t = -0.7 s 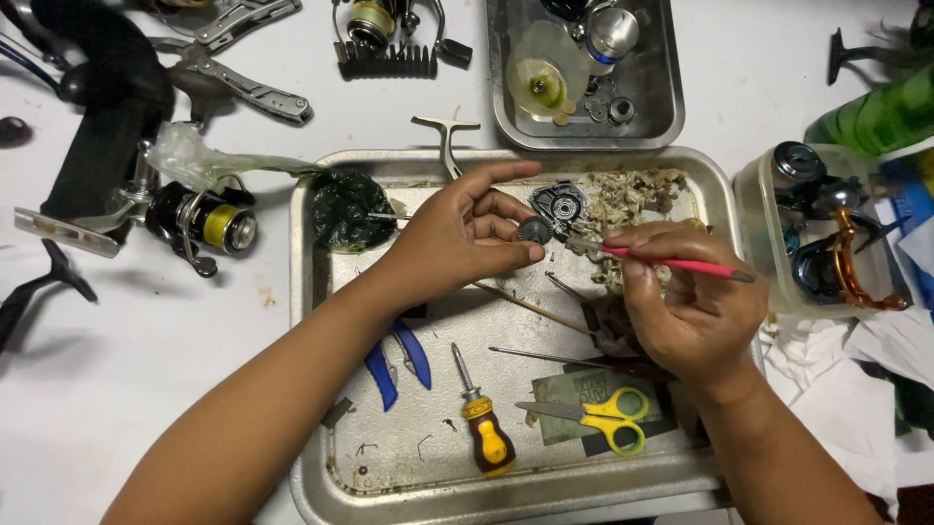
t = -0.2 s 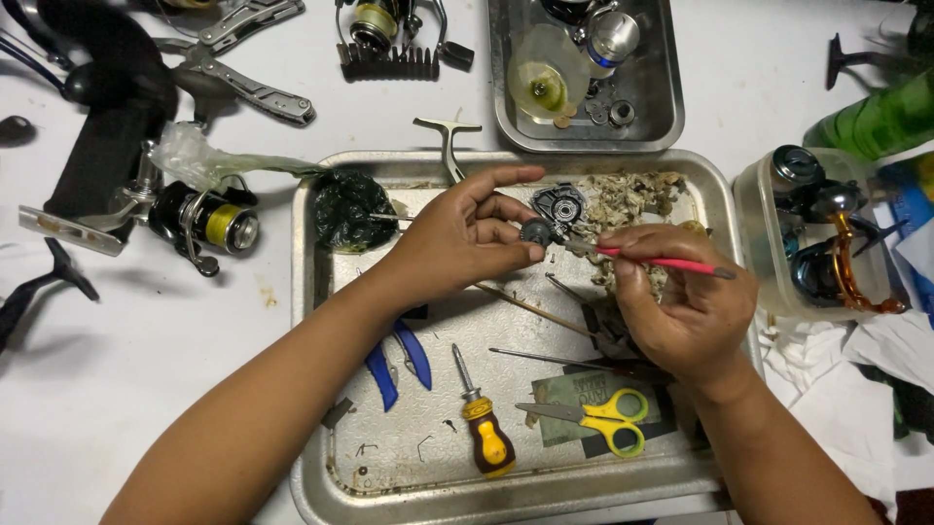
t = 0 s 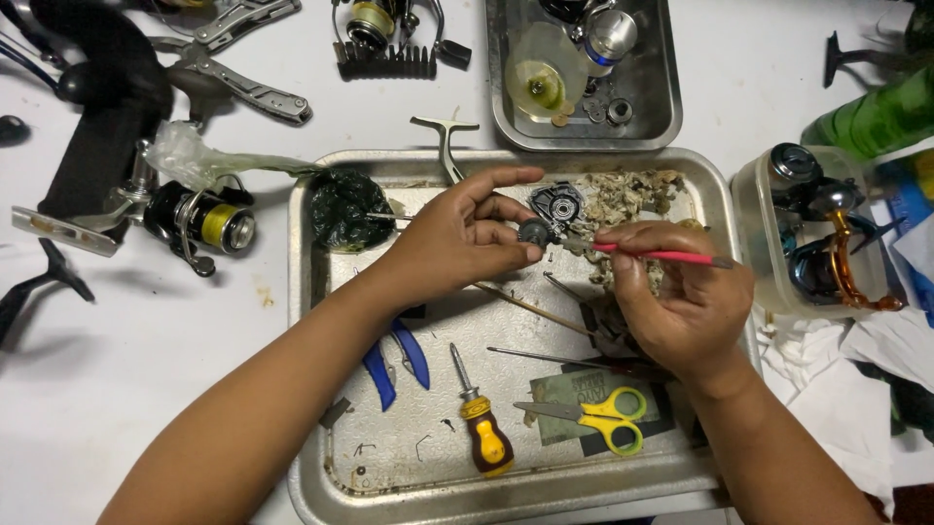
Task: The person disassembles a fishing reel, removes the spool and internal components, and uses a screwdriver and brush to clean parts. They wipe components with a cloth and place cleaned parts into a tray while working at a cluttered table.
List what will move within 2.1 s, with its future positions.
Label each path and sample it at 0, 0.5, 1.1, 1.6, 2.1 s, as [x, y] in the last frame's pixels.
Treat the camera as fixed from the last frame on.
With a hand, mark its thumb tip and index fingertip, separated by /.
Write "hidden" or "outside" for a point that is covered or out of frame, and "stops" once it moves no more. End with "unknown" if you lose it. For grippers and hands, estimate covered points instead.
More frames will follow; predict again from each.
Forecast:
red-handled paintbrush: [649, 254] [643, 256] [656, 225] [645, 229] [651, 234]
left hand: [534, 259]/[538, 175] [533, 254]/[536, 176] [532, 255]/[533, 176] [531, 256]/[537, 186] [531, 257]/[537, 199]
right hand: [621, 254]/[628, 244] [616, 255]/[625, 245] [637, 227]/[645, 218] [615, 233]/[627, 223] [622, 234]/[640, 226]

